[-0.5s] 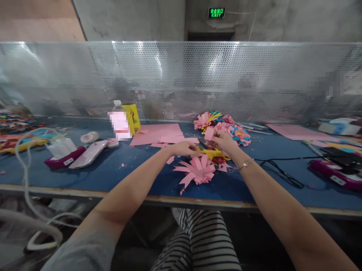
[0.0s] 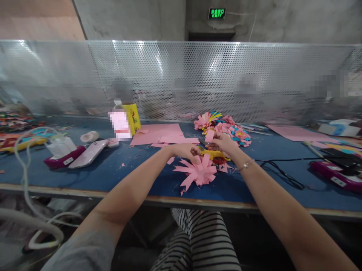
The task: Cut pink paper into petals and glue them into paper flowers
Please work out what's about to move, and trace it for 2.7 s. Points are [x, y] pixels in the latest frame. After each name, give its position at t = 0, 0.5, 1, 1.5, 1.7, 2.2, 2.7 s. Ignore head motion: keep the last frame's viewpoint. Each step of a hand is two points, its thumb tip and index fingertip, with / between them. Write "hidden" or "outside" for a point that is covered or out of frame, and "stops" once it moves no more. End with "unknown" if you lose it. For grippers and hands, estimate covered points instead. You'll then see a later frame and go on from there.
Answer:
small pink paper petal: [210, 135] [212, 135] [209, 136] [211, 134] [214, 132] [214, 130] [212, 123]
large pink paper flower: [200, 171] [199, 168] [200, 167] [200, 162] [197, 152] [191, 142] [196, 148]
left hand: [199, 166]/[201, 160] [199, 160]/[201, 156] [202, 158]/[202, 152] [197, 156]/[198, 153] [192, 149]/[198, 144] [186, 142]/[191, 134] [192, 148]/[197, 142]
right hand: [208, 142]/[208, 137] [211, 141]/[214, 137] [212, 141]/[214, 137] [213, 138]/[210, 136] [213, 137]/[210, 134] [213, 137]/[211, 134] [209, 140]/[211, 126]

